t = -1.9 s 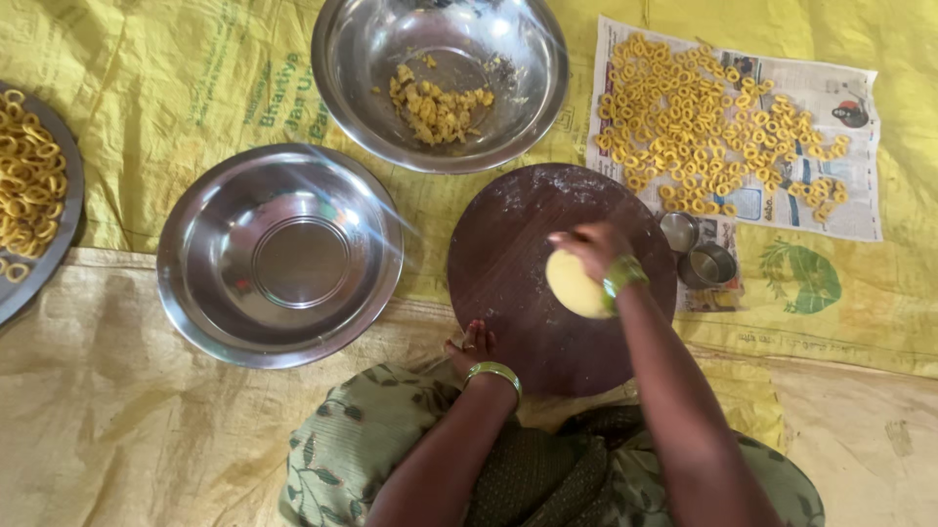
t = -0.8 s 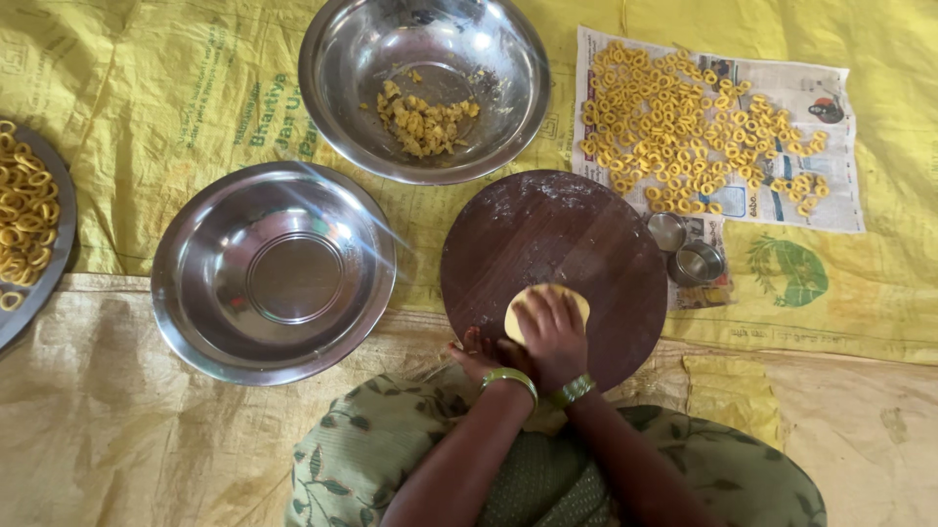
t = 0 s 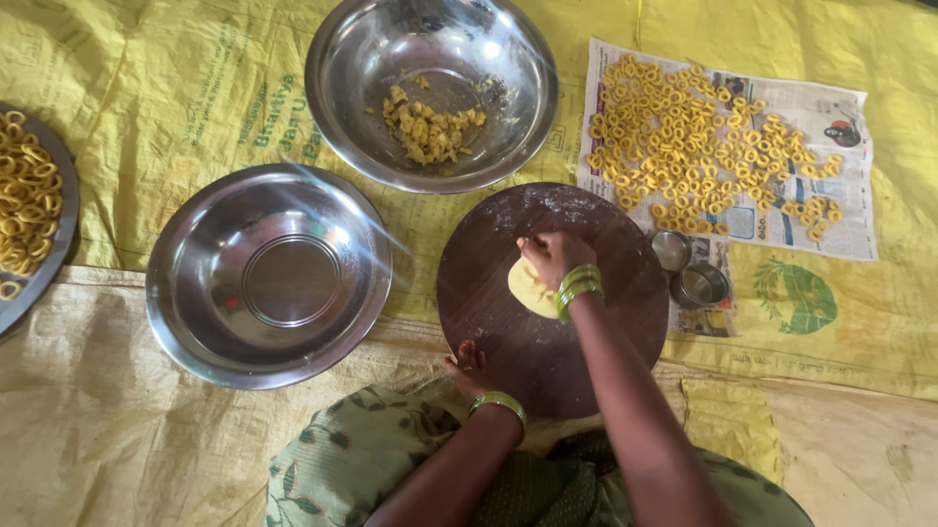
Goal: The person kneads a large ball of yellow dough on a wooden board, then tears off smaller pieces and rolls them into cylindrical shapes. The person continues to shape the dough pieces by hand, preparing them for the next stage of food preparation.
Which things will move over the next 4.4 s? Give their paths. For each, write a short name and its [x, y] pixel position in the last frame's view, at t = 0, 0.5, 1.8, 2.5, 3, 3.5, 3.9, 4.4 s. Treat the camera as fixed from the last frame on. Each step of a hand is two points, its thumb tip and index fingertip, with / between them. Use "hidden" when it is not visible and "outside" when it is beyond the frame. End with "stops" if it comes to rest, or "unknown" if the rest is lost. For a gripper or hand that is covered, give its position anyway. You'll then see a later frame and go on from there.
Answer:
large lump of yellow dough: [539, 285] [547, 323] [608, 308] [594, 347] [560, 289] [584, 326] [545, 313] [553, 355]
right hand: [520, 243]/[535, 248] [510, 339]/[526, 314] [659, 321]/[640, 296] [557, 385]/[573, 351] [498, 271]/[522, 273] [599, 287]/[598, 303] [548, 291]/[552, 289] [510, 377]/[538, 334]

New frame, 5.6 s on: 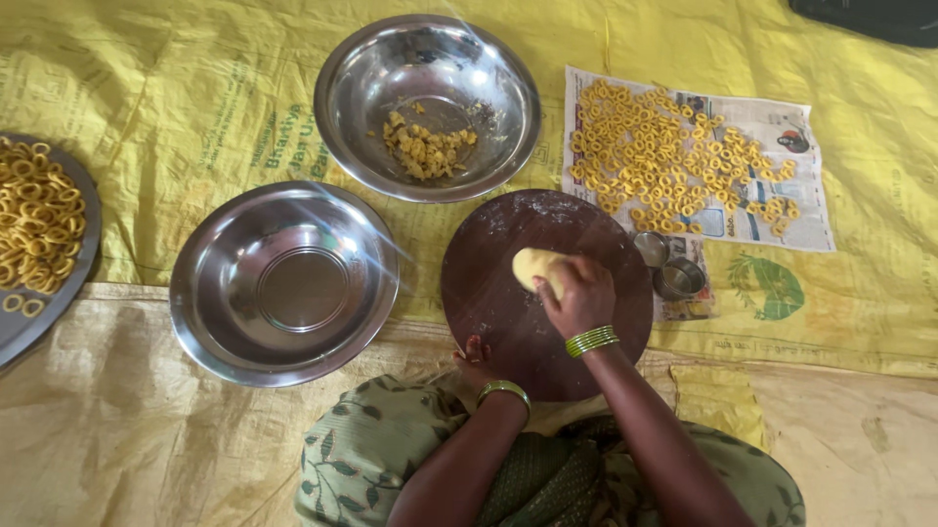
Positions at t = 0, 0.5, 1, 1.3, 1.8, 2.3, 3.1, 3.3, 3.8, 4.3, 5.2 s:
large lump of yellow dough: [545, 272] [531, 305] [540, 267] [554, 267] [544, 272] [565, 274] [553, 313] [557, 299] [559, 303] [550, 293] [541, 317]
left hand: [469, 392]/[468, 355] [459, 364]/[474, 339] [453, 357]/[469, 337] [454, 359]/[469, 338] [458, 359]/[473, 339] [460, 358]/[474, 339] [520, 379]/[494, 353] [472, 384]/[475, 354] [466, 370]/[475, 346] [522, 387]/[487, 357] [512, 386]/[485, 361]
right hand: [538, 277]/[555, 266] [499, 319]/[523, 280] [528, 256]/[541, 242] [551, 245]/[551, 249] [533, 272]/[554, 243] [529, 252]/[553, 230] [490, 313]/[518, 280] [493, 286]/[520, 280] [497, 297]/[520, 285] [503, 291]/[528, 287] [520, 292]/[541, 300]

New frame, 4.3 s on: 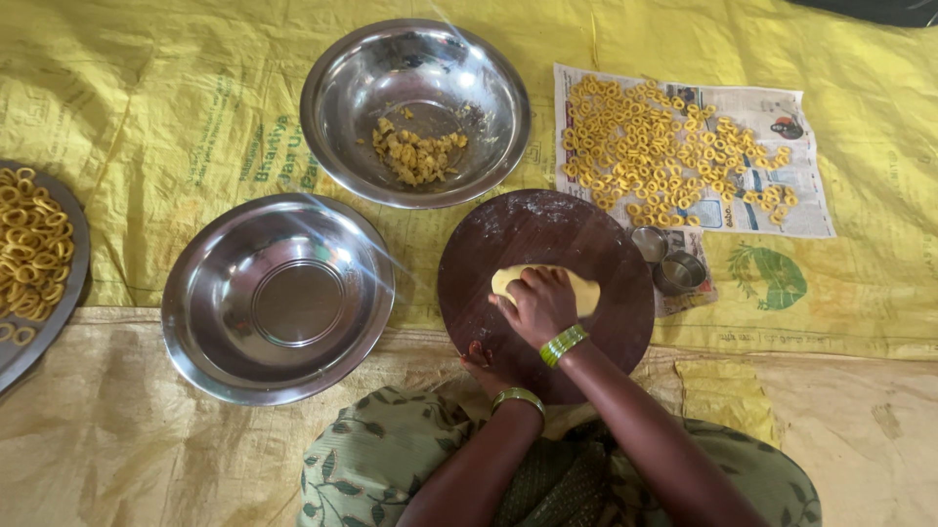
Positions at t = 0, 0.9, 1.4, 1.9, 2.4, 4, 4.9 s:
large lump of yellow dough: [545, 290] [537, 312] [524, 302] [533, 338] [540, 268] [537, 271] [533, 261]
left hand: [522, 383]/[485, 356] [512, 383]/[484, 360] [461, 368]/[477, 348] [458, 355]/[472, 334] [460, 370]/[475, 349] [517, 367]/[490, 350] [539, 280]/[541, 278]
right hand: [498, 291]/[523, 285] [515, 290]/[537, 297] [521, 276]/[531, 272] [496, 349]/[510, 317] [511, 250]/[526, 252] [544, 306]/[548, 277] [559, 317]/[556, 302]

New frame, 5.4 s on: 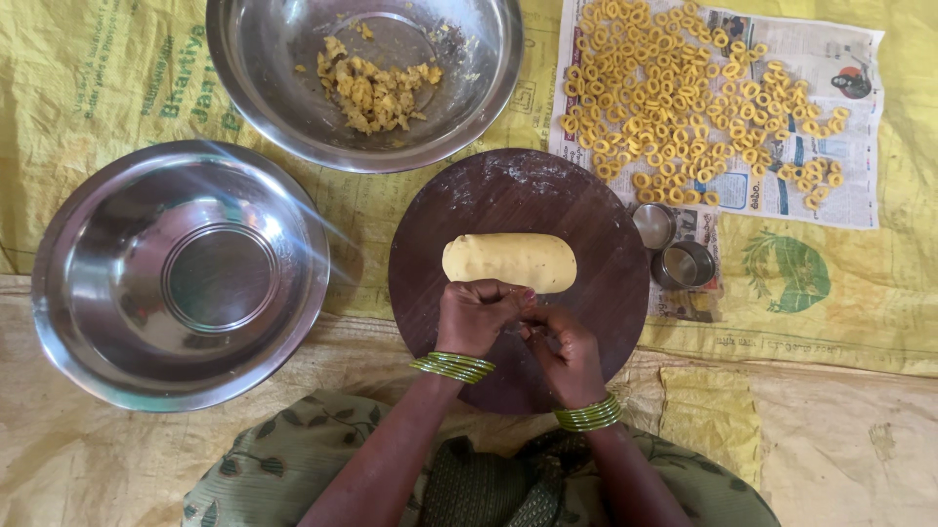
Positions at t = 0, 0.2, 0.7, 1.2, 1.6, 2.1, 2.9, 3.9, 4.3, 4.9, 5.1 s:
left hand: [529, 295]/[528, 294] [532, 298]/[527, 298] [538, 300]/[528, 305] [542, 302]/[537, 300] [540, 299]/[546, 292] [533, 286]/[556, 282] [488, 260]/[501, 268] [519, 283]/[504, 283] [492, 290]/[494, 288] [483, 287]/[505, 251] [498, 272]/[491, 256]
right hand: [531, 333]/[527, 313] [523, 337]/[524, 318] [521, 342]/[519, 322] [520, 344]/[517, 330] [515, 349]/[515, 330] [516, 352]/[516, 333] [511, 346]/[510, 329] [621, 285]/[580, 284] [608, 291]/[575, 291] [611, 291]/[583, 290] [608, 291]/[583, 290]

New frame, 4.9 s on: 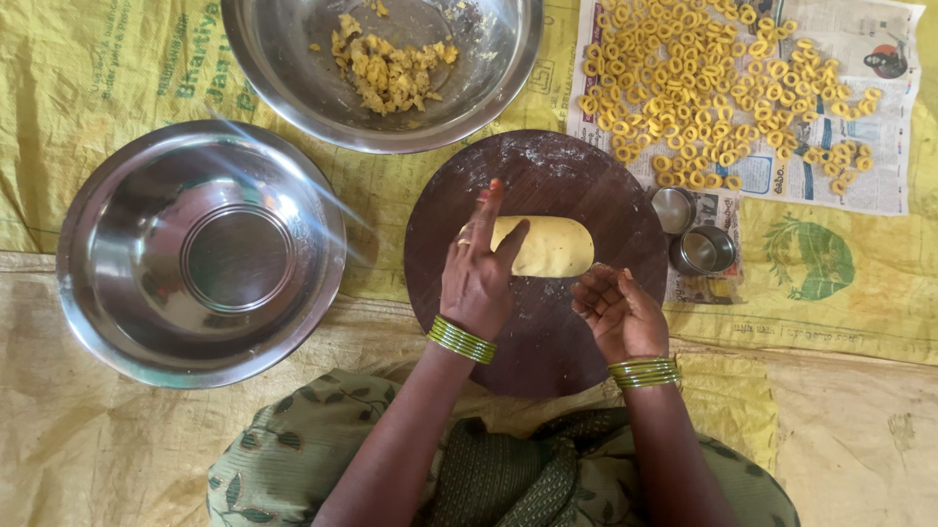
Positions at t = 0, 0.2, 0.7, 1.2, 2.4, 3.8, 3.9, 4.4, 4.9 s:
left hand: [499, 265]/[523, 230] [515, 251]/[509, 234] [501, 204]/[468, 179] [461, 192]/[451, 177] [474, 214]/[461, 189] [512, 323]/[507, 260] [507, 343]/[499, 268] [505, 275]/[495, 217] [506, 272]/[502, 201]
right hand: [629, 273]/[601, 272] [626, 273]/[600, 271] [492, 344]/[526, 302] [444, 391]/[441, 351] [446, 358]/[446, 322] [568, 352]/[579, 332] [566, 350]/[575, 328] [544, 331]/[565, 296] [545, 284]/[550, 206]

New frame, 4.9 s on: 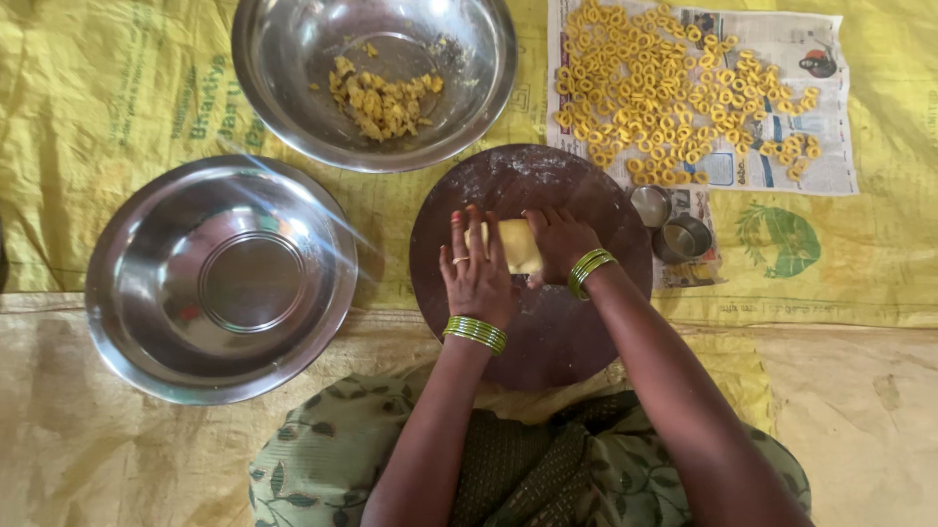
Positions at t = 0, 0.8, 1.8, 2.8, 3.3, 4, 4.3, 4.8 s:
large lump of yellow dough: [514, 246] [518, 252] [527, 273] [498, 263] [504, 243] [515, 169] [502, 171] [495, 169]
smaller piece of yellow dough: hidden hidden [583, 374] [586, 304] stops
left hand: [496, 274]/[485, 210] [516, 320]/[503, 247] [514, 306]/[507, 235] [459, 269]/[451, 268] [502, 318]/[454, 278] [479, 322]/[454, 280] [480, 310]/[452, 275] [477, 311]/[458, 270]
right hand: [532, 284]/[529, 215] [563, 270]/[540, 200] [587, 331]/[552, 340] [490, 295]/[512, 241] [480, 250]/[489, 206] [497, 176]/[538, 130] [481, 191]/[500, 142] [470, 195]/[480, 165]

